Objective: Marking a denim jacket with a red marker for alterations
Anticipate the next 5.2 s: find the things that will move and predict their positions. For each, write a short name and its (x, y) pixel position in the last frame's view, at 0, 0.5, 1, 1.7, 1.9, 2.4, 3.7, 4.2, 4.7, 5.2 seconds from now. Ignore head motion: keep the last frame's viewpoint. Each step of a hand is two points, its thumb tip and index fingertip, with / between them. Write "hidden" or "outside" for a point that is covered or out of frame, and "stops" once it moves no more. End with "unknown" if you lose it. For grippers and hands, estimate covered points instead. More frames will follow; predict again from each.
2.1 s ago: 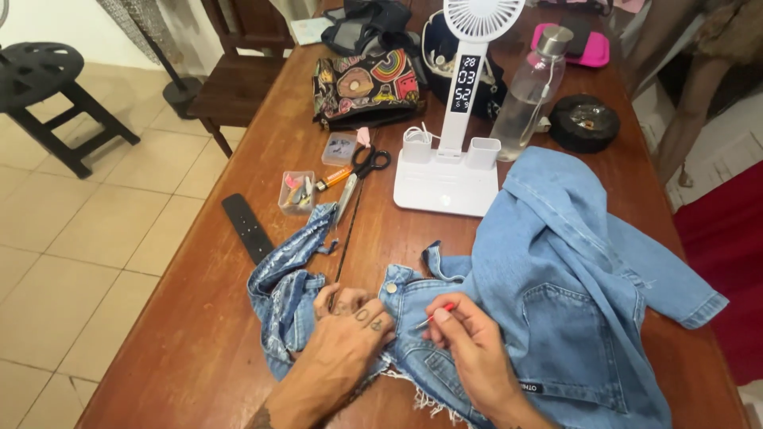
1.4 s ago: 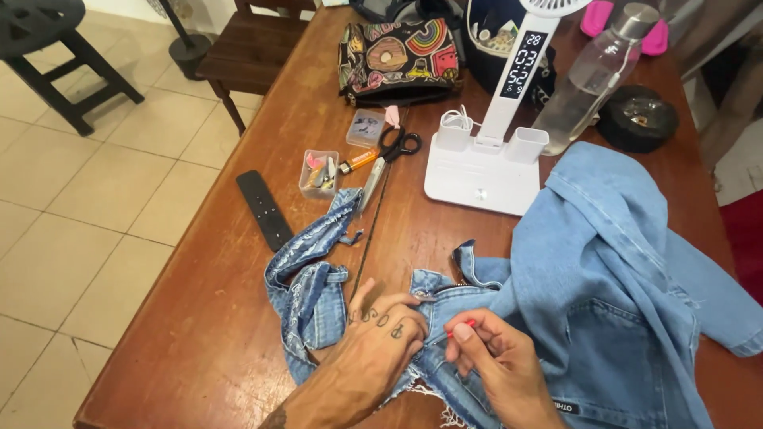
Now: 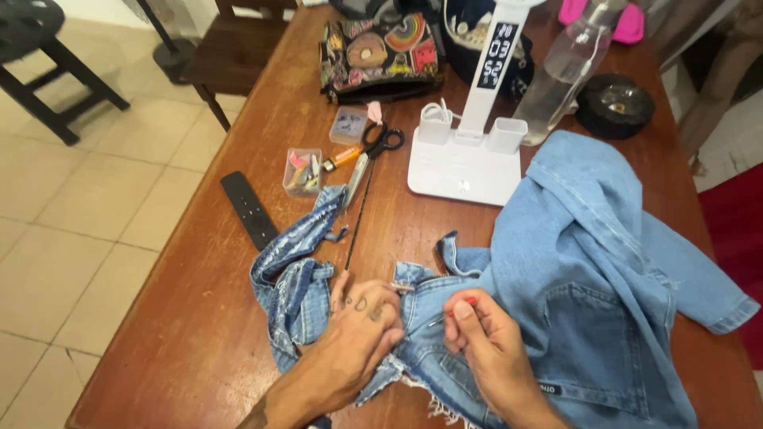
red-handled seam ripper: (459, 307) (454, 310) (439, 326) (446, 328) (445, 327) (445, 327) (452, 321) (473, 301) (469, 307) (439, 318)
left hand: (399, 329)/(397, 334) (409, 341)/(402, 335) (396, 336)/(386, 346) (394, 334)/(386, 344) (395, 333)/(385, 344) (393, 333)/(383, 343) (403, 329)/(393, 346) (381, 343)/(377, 348) (409, 338)/(395, 357) (384, 341)/(378, 351)
right hand: (459, 304)/(445, 312) (451, 311)/(437, 315) (433, 330)/(426, 327) (439, 329)/(432, 326) (438, 329)/(431, 326) (437, 330)/(431, 327) (450, 322)/(436, 327) (468, 301)/(456, 317) (454, 315)/(449, 309) (430, 322)/(419, 328)

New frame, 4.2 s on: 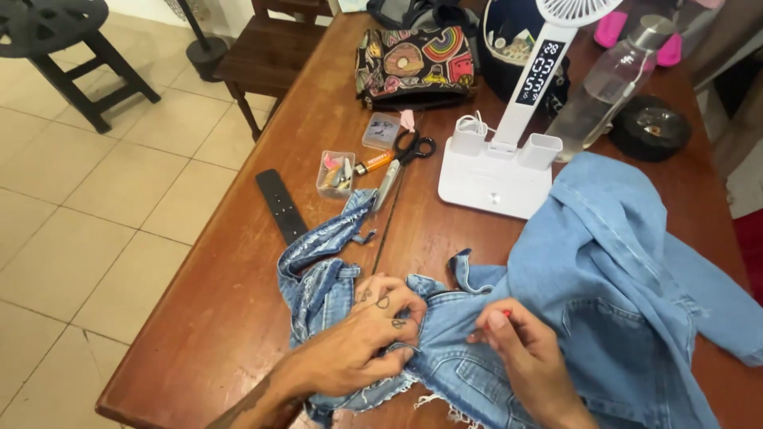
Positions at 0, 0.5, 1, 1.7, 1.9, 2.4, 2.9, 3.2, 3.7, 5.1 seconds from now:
red-handled seam ripper: (498, 316) (496, 321) (463, 330) (461, 337) (463, 339) (456, 331) (457, 329) (457, 328) (448, 335) (484, 320)
frayed cut-off denim jeans piece: (427, 343) (449, 348) (424, 344) (423, 344) (422, 344) (422, 344) (422, 342) (421, 342) (421, 341) (431, 351)
left hand: (408, 350)/(404, 355) (438, 347)/(422, 366) (411, 348)/(404, 358) (414, 343)/(406, 357) (415, 346)/(408, 356) (415, 343)/(407, 355) (416, 342)/(406, 355) (416, 342)/(405, 353) (416, 339)/(406, 351) (425, 347)/(416, 361)
right hand: (494, 315)/(480, 330) (480, 328)/(475, 322) (455, 333)/(442, 339) (455, 341)/(442, 343) (451, 346)/(450, 339) (452, 334)/(443, 336) (454, 331)/(444, 335) (454, 331)/(443, 334) (441, 337)/(433, 340) (479, 322)/(463, 328)

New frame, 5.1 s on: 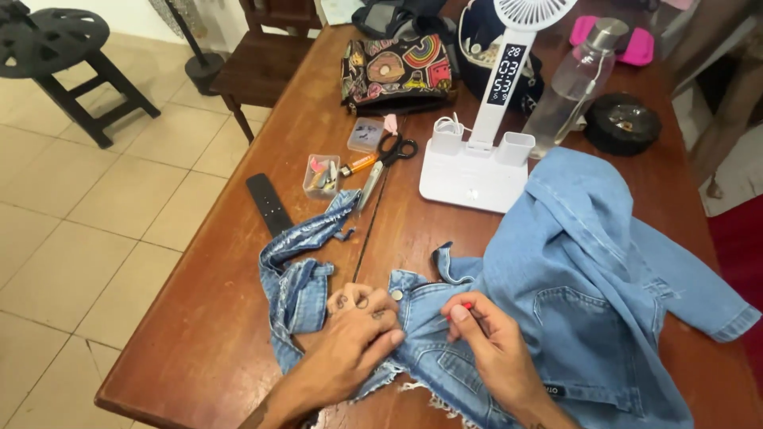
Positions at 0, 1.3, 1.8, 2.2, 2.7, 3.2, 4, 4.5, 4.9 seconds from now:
red-handled seam ripper: (461, 307) (435, 321) (410, 344) (436, 321) (437, 322) (429, 304) (418, 314) (431, 303) (425, 309)
frayed cut-off denim jeans piece: (410, 337) (399, 333) (399, 334) (401, 333) (398, 337) (394, 335) (389, 329) stops
left hand: (403, 333)/(396, 347) (396, 328)/(389, 341) (393, 329)/(386, 343) (395, 326)/(385, 343) (391, 337)/(384, 341) (385, 331)/(383, 339) (383, 326)/(376, 333) (380, 323)/(378, 330) (377, 322)/(375, 330)
right hand: (457, 309)/(443, 316) (427, 321)/(416, 329) (405, 349)/(398, 343) (430, 318)/(417, 326) (430, 321)/(419, 332) (422, 302)/(416, 316) (409, 318)/(402, 327) (422, 304)/(414, 314) (415, 310)/(405, 317)

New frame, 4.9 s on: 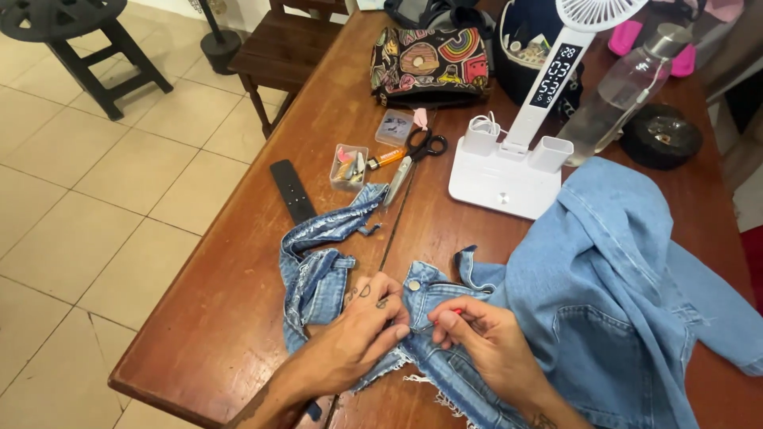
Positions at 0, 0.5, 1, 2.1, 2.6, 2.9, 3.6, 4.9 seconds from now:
red-handled seam ripper: (451, 315) (449, 315) (449, 315) (471, 312) (461, 306) (452, 314) (432, 331) (461, 308)
left hand: (407, 325)/(402, 333) (408, 325)/(403, 333) (407, 325)/(402, 332) (425, 344)/(408, 342) (417, 332)/(408, 340) (414, 325)/(402, 336) (408, 322)/(396, 334) (410, 315)/(399, 325)
right hand: (440, 315)/(429, 321) (443, 315)/(431, 323) (441, 316)/(431, 324) (462, 310)/(451, 323) (456, 302)/(442, 313) (446, 313)/(435, 325) (428, 331)/(418, 332) (454, 303)/(439, 314)

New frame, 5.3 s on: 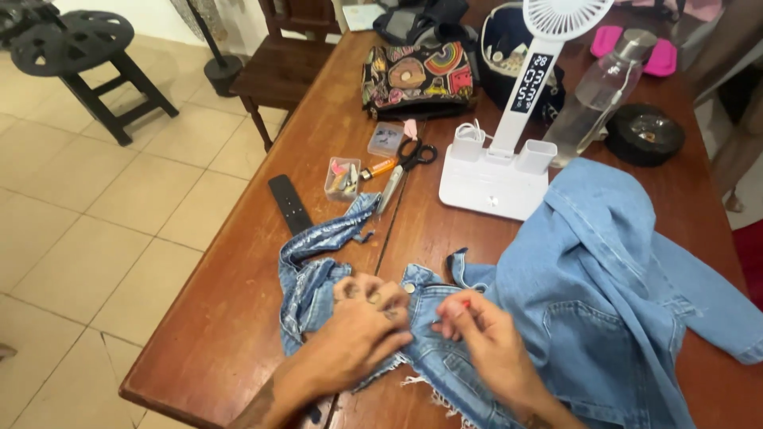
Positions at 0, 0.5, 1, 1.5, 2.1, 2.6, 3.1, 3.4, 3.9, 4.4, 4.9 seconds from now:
red-handled seam ripper: (454, 306) (442, 322) (441, 322) (418, 334) (440, 321) (436, 322) (450, 311) (488, 314) (474, 310) stops
frayed cut-off denim jeans piece: (416, 332) (409, 332) (407, 332) (405, 331) (403, 329) (403, 329) (403, 334) (424, 340) (438, 354) stops
left hand: (413, 337)/(400, 340) (402, 320)/(390, 337) (402, 320)/(392, 335) (400, 320)/(393, 332) (396, 314)/(387, 332) (396, 314)/(387, 329) (394, 318)/(382, 335) (415, 353)/(406, 342) (438, 357)/(440, 354) (429, 364)/(428, 350) (432, 363)/(425, 350)
right hand: (452, 305)/(438, 316) (434, 321)/(421, 326) (433, 323)/(420, 325) (414, 338)/(408, 331) (432, 321)/(423, 322) (428, 324)/(418, 326) (439, 310)/(426, 319) (483, 314)/(473, 314) (464, 316)/(457, 308) stops

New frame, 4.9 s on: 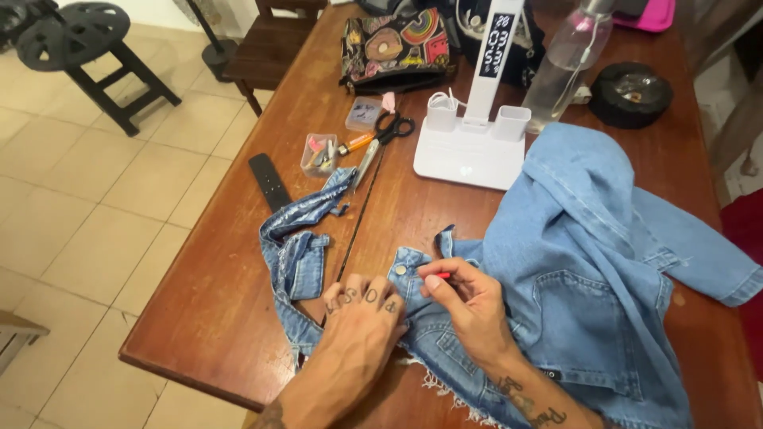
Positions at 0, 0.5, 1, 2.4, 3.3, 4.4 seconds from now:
red-handled seam ripper: (439, 276) (443, 272) (432, 293) (423, 300) (424, 300) (417, 304)
frayed cut-off denim jeans piece: (408, 319) (411, 318) (398, 318) (394, 314) stops
left hand: (403, 325)/(397, 313) (414, 305)/(390, 323) (393, 316)/(376, 335) (389, 309)/(377, 328) stops
right hand: (429, 279)/(421, 274) (437, 275)/(426, 273) (422, 298)/(417, 303) (407, 303)/(410, 314) (408, 302)/(412, 318) (400, 307)/(403, 323)

